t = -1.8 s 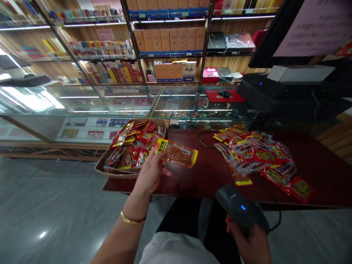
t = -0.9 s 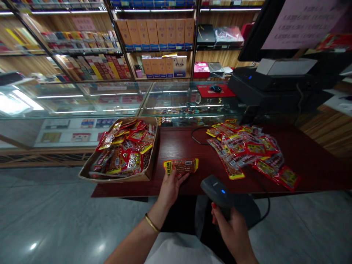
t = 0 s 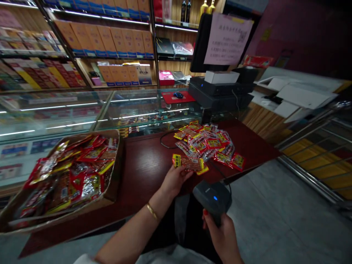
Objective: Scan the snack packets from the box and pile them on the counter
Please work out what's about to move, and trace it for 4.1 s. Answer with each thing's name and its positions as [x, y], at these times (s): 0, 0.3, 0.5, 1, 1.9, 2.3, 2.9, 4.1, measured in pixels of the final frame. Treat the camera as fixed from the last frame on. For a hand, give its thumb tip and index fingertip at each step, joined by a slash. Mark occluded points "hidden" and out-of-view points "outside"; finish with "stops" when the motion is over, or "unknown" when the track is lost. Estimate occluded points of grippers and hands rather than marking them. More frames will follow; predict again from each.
black handheld barcode scanner: [211, 198] [219, 201] [213, 200] [192, 197] [200, 198] [199, 197] [196, 198] [185, 210]
long yellow-ended snack packet: [188, 163] [206, 141] hidden hidden hidden hidden hidden hidden
long yellow-ended snack packet: hidden hidden hidden hidden [154, 178] [148, 174] [151, 181] [151, 177]
left hand: [186, 167]/[184, 161] [211, 141]/[210, 141] [196, 155]/[195, 151] [85, 181]/[94, 169] [149, 173]/[150, 171] [149, 177]/[150, 170] [146, 189]/[153, 181] [145, 182]/[148, 176]
right hand: [205, 209]/[205, 218] [212, 212]/[210, 221] [208, 213]/[208, 224] [185, 213]/[188, 219] [192, 215]/[195, 221] [193, 214]/[195, 217] [191, 214]/[193, 221] [185, 224]/[185, 221]

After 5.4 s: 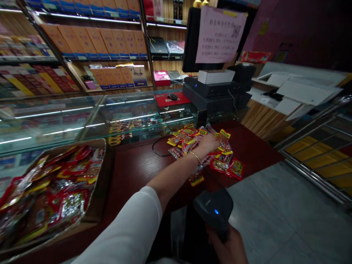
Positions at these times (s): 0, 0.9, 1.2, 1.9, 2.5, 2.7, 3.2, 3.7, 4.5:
black handheld barcode scanner: [212, 211] [186, 217] [192, 216] [182, 217] [181, 215] [184, 214] [207, 211] [203, 211] [185, 218]
small red snack packet: hidden [78, 200] [77, 196] [144, 181] [142, 181] [144, 179] [206, 148] hidden hidden
left hand: [222, 141]/[221, 137] [81, 209]/[76, 201] [72, 202]/[79, 186] [140, 182]/[142, 174] [141, 181]/[141, 173] [141, 181]/[141, 174] [211, 147]/[209, 144] [152, 172]/[158, 164] [54, 223]/[44, 210]
right hand: [209, 225]/[209, 229] [181, 240]/[185, 238] [184, 236]/[189, 238] [178, 235]/[182, 238] [177, 232]/[183, 236] [179, 231]/[184, 233] [201, 225]/[203, 231] [195, 227]/[199, 233] [181, 238]/[186, 236]

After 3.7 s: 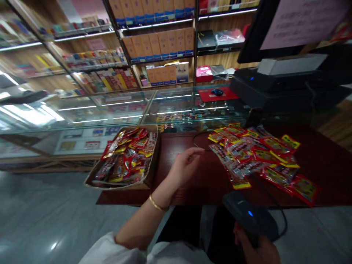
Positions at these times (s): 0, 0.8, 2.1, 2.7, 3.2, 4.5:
black handheld barcode scanner: [244, 213] [223, 212] [230, 211] [229, 213] [224, 211] [240, 213]
slim clear dark snack packet: hidden hidden [137, 168] [189, 180] [185, 179] [302, 149]
left hand: [198, 157]/[203, 152] [123, 175]/[118, 165] [133, 172]/[132, 171] [189, 181]/[190, 176] [186, 183]/[187, 167] [237, 152]/[239, 144]
right hand: [235, 225]/[235, 233] [219, 227]/[221, 229] [226, 227]/[227, 231] [224, 226]/[225, 227] [221, 226]/[222, 226] [234, 227]/[234, 229]

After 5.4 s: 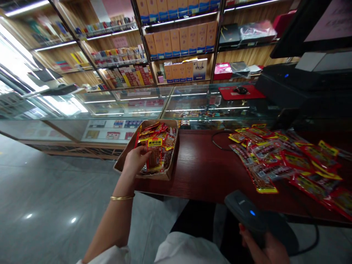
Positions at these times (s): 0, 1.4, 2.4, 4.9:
black handheld barcode scanner: [245, 213] [241, 213] [244, 214] [251, 206]
long yellow-ended snack packet: [153, 155] [215, 170] [215, 168] [310, 150]
left hand: [150, 152]/[148, 154] [209, 166]/[212, 163] [209, 164]/[211, 161] [185, 146]/[186, 142]
right hand: [243, 229]/[242, 229] [240, 226]/[237, 223] [243, 230]/[241, 226] [245, 217]/[244, 218]

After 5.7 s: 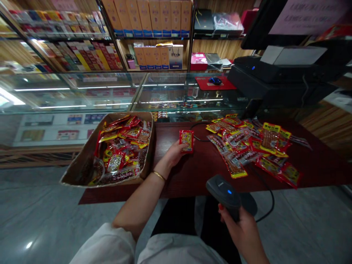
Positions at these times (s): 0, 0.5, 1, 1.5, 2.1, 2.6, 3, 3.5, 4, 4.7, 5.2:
black handheld barcode scanner: [224, 193] [226, 190] [225, 191] [225, 190] [238, 197] [229, 198] [223, 199] [228, 200] [227, 200] [222, 197] [224, 195]
small red snack packet: [186, 142] [186, 141] [186, 141] [191, 144] [252, 133] hidden hidden hidden hidden hidden hidden
small red snack packet: hidden hidden hidden hidden hidden hidden [111, 159] [167, 160] [178, 155] [186, 154] [188, 154]
left hand: [188, 144]/[189, 138] [190, 145]/[191, 139] [189, 145]/[191, 140] [191, 145]/[194, 141] [261, 136]/[261, 131] [117, 158]/[112, 155] [120, 165]/[107, 159] [169, 157]/[172, 152] [176, 148]/[184, 146] [187, 152]/[186, 146] [187, 152]/[187, 147]
right hand: [220, 205]/[219, 203] [221, 202]/[220, 207] [221, 202]/[220, 207] [223, 202]/[220, 200] [236, 210]/[232, 205] unknown

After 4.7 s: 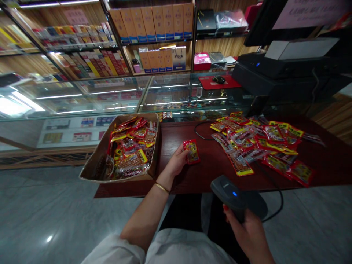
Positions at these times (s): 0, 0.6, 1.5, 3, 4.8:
black handheld barcode scanner: [228, 194] [230, 192] [241, 197] [234, 195] [236, 195]
long yellow-ended snack packet: hidden hidden hidden [197, 166] [274, 137]
left hand: [192, 150]/[191, 144] [192, 150]/[192, 145] [195, 146]/[197, 139] [198, 173]/[203, 149] [151, 151]/[153, 144]
right hand: [226, 208]/[225, 207] [227, 204]/[226, 202] [235, 208]/[237, 209] [232, 208]/[230, 207] [233, 208]/[234, 208]

